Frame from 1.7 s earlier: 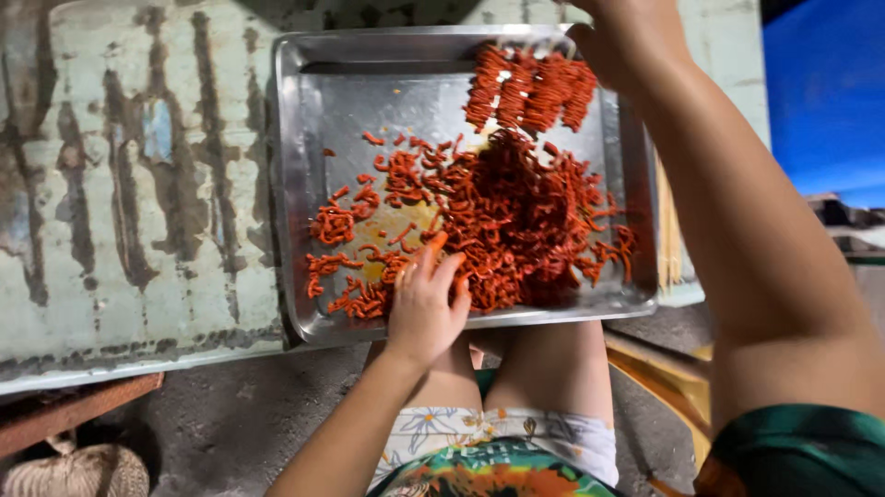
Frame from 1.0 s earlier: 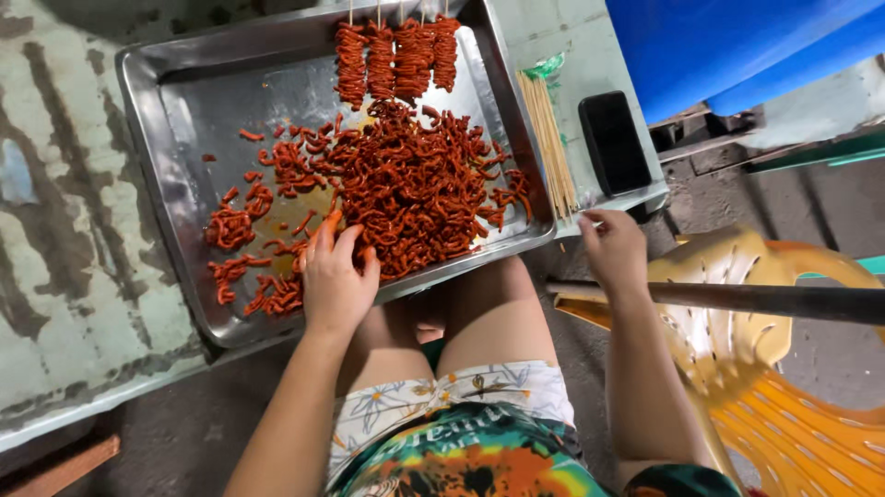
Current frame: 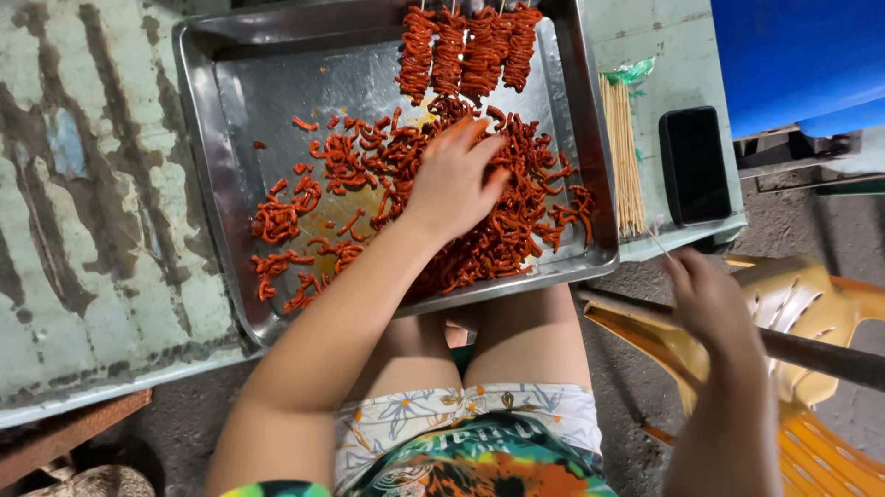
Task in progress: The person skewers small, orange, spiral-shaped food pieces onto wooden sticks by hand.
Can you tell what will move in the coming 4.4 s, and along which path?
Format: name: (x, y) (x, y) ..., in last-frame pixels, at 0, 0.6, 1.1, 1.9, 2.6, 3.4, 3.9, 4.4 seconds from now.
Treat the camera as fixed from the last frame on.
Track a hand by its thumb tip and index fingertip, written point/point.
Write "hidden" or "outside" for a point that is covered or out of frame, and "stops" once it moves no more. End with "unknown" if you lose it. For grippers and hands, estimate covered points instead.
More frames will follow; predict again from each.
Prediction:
wooden skewer: (665, 253) (705, 208) (605, 187) (555, 193) (573, 202) (498, 220) stops
left hand: (503, 183)/(499, 141) (463, 191)/(470, 153) (431, 255)/(469, 214) (461, 234)/(475, 228) (471, 226)/(476, 219) (441, 182)/(448, 179) (445, 189)/(450, 184) (441, 184)/(443, 174)
right hand: (673, 263)/(671, 267) (708, 273)/(694, 267) (604, 234)/(593, 224) (571, 243)/(555, 236) (582, 245)/(568, 232) (547, 270)/(528, 231) stops

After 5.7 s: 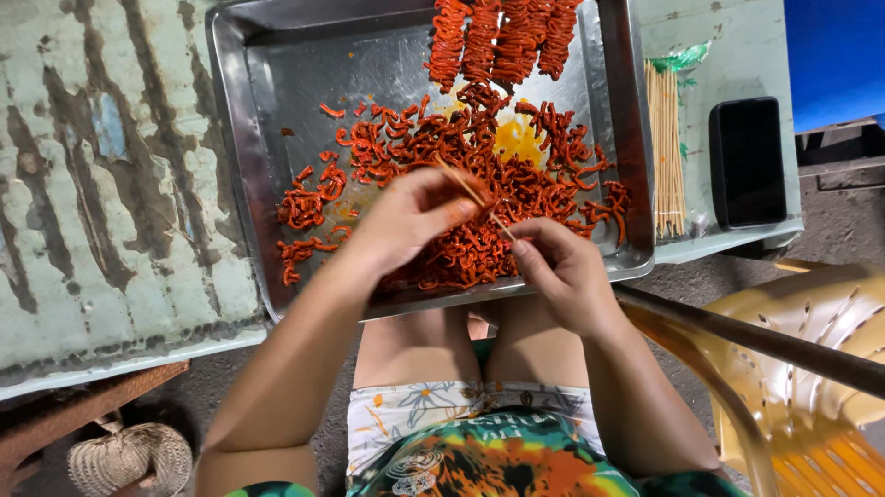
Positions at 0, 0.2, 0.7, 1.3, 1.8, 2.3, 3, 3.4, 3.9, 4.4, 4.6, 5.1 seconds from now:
wooden skewer: (483, 206) (498, 192) (527, 195) (518, 198) (513, 194) (511, 198) (484, 216) (483, 216) (489, 208) (484, 214) stops
orange spiral food piece: (485, 208) (505, 203) (534, 206) (525, 209) (523, 209) (522, 212) (502, 229) (501, 229) (510, 225) (504, 229) stops
orange spiral food piece: hidden hidden hidden hidden (407, 161) (427, 155) (431, 171) (433, 172) (441, 173) (446, 182) (451, 184) (462, 193)
left hand: (468, 210)/(475, 191) (427, 224)/(440, 207) (407, 178)/(404, 164) (428, 240)/(422, 235) (411, 170)/(411, 153) (423, 171)/(415, 142) (427, 180)/(426, 151) (425, 180)/(425, 155) (411, 174)/(425, 157) (425, 184)/(428, 167) (428, 185)/(435, 169) (446, 192)/(452, 177)
right hand: (518, 247)/(511, 237) (533, 240)/(526, 231) (556, 244)/(548, 234) (551, 245)/(544, 236) (553, 249)/(544, 237) (551, 255)/(540, 241) (544, 272)/(524, 235) (546, 272)/(525, 235) (550, 268)/(530, 231) (546, 270)/(526, 234) (546, 270)/(525, 236) (541, 272)/(519, 237)

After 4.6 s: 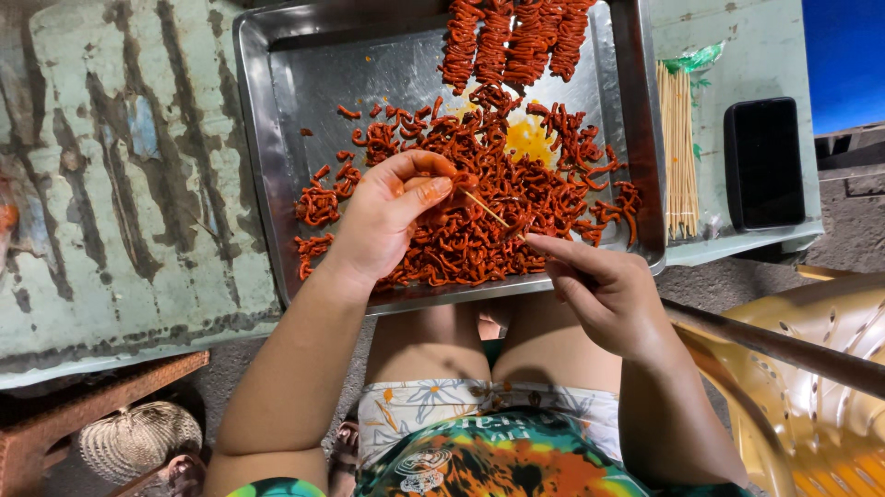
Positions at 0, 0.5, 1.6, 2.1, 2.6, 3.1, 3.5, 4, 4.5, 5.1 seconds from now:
wooden skewer: (494, 215) (493, 218) (493, 208) (493, 211) (497, 211) (508, 218) (507, 213) (588, 175) (609, 175) (611, 165)
orange spiral food piece: (462, 184) (473, 193) (465, 192) (466, 187) (471, 186) (502, 207) (509, 206) hidden hidden hidden
left hand: (440, 185)/(446, 169) (458, 192)/(463, 177) (431, 168)/(430, 147) (448, 182)/(446, 157) (457, 187)/(463, 173) (486, 201)/(492, 191) (499, 213)/(503, 197) (507, 193)/(501, 145) (518, 248)/(539, 212) (513, 178)/(554, 124)
right hand: (556, 271)/(535, 236) (551, 272)/(530, 237) (558, 273)/(536, 234) (556, 273)/(535, 235) (549, 268)/(534, 235) (545, 262)/(540, 248) (541, 255)/(536, 241) (608, 229)/(604, 220) (628, 232)/(625, 223) (625, 228)/(622, 218)

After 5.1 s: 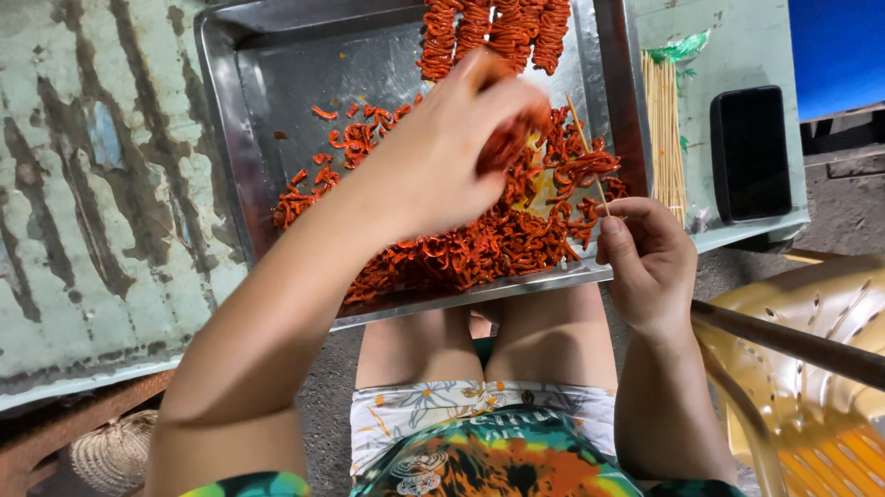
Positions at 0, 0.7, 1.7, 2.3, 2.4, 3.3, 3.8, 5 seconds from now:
wooden skewer: (590, 159) (541, 178) (498, 207) (487, 215) stops
orange spiral food piece: hidden (419, 185) (425, 162) (435, 167) (436, 169) (446, 179) (452, 181) (446, 189)
left hand: (488, 177)/(526, 120) (412, 202)/(411, 187) (398, 150)/(407, 142) (422, 174)/(417, 143) (424, 176)/(421, 145) (424, 182)/(427, 166) (424, 188)/(437, 160) (431, 183)/(427, 169)
right hand: (606, 222)/(603, 212) (567, 231)/(563, 222) (551, 263)/(545, 251) (539, 264)/(536, 253) stops

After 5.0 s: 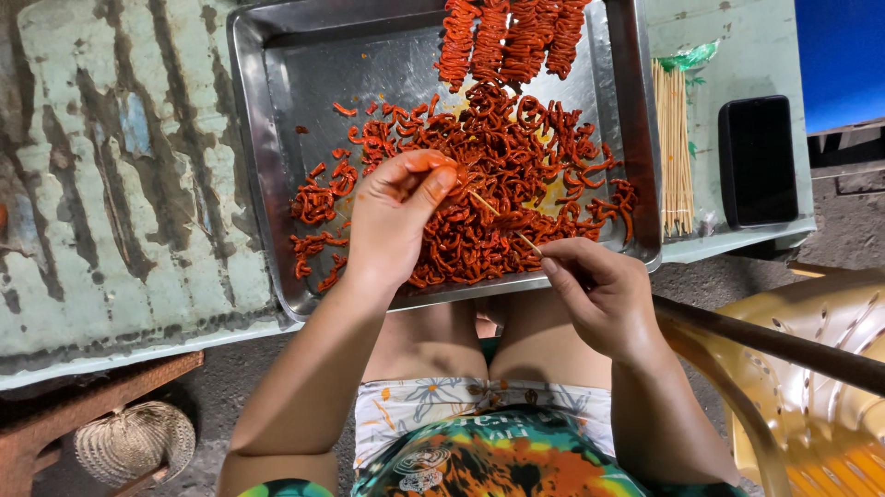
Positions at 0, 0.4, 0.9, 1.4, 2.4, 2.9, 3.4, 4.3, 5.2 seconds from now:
wooden skewer: (501, 215) (497, 217) (507, 203) (515, 202) (523, 193) (510, 200) (499, 208) stops
orange spiral food piece: (460, 185) (463, 195) (496, 197) hidden hidden hidden hidden hidden hidden
orange spiral food piece: hidden hidden hidden hidden (429, 160) (440, 148) (445, 163) (456, 178) (435, 163)
left hand: (446, 179)/(443, 165) (451, 185)/(452, 169) (477, 215)/(481, 195) (436, 213)/(439, 207) (422, 160)/(422, 145) (429, 147)/(435, 132) (434, 165)/(435, 138) (440, 181)/(442, 165) (405, 155)/(402, 135)
right hand: (546, 264)/(545, 252) (545, 261)/(544, 250) (546, 250)/(546, 241) (558, 253)/(555, 243) (566, 249)/(561, 240) (561, 254)/(556, 243) (553, 259)/(548, 248) stops

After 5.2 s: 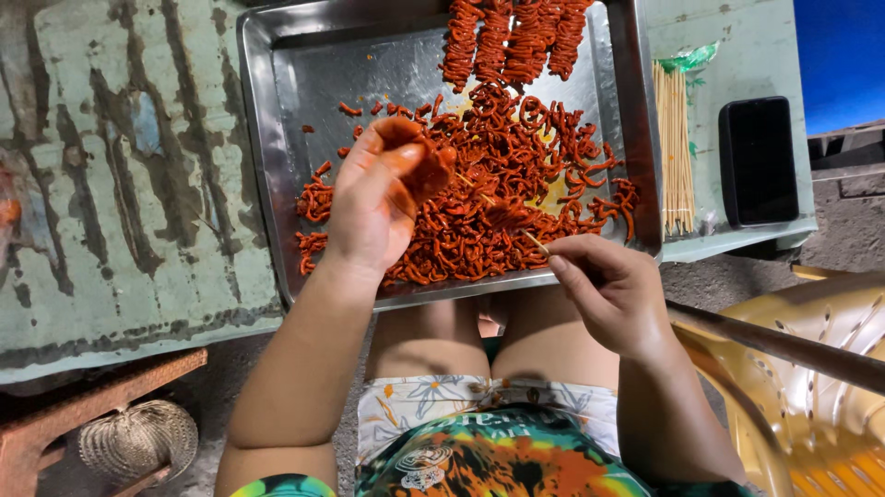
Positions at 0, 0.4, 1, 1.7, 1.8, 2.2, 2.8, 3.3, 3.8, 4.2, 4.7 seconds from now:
wooden skewer: (501, 210) (501, 210) (505, 209) (505, 210) (508, 206) (508, 208) (507, 210) (506, 208) (503, 203) (486, 185) (503, 176)
orange spiral food piece: (440, 162) (450, 173) (460, 174) (473, 179) (472, 184) (466, 169) (477, 174) (494, 186) (500, 190) (474, 173) hidden
left hand: (410, 153)/(407, 134) (437, 170)/(430, 143) (434, 168)/(438, 152) (455, 184)/(462, 166) (449, 192)/(465, 174) (428, 168)/(434, 155) (453, 176)/(458, 161) (475, 190)/(482, 176) (492, 194)/(491, 168) (497, 190)/(485, 160) (408, 200)/(401, 191)
right hand: (555, 262)/(551, 252) (555, 262)/(551, 254) (557, 260)/(552, 252) (554, 260)/(549, 251) (555, 256)/(550, 248) (557, 258)/(552, 248) (556, 258)/(554, 250) (552, 258)/(550, 250) (550, 254)/(546, 247) (531, 229)/(528, 220) (545, 221)/(543, 213)

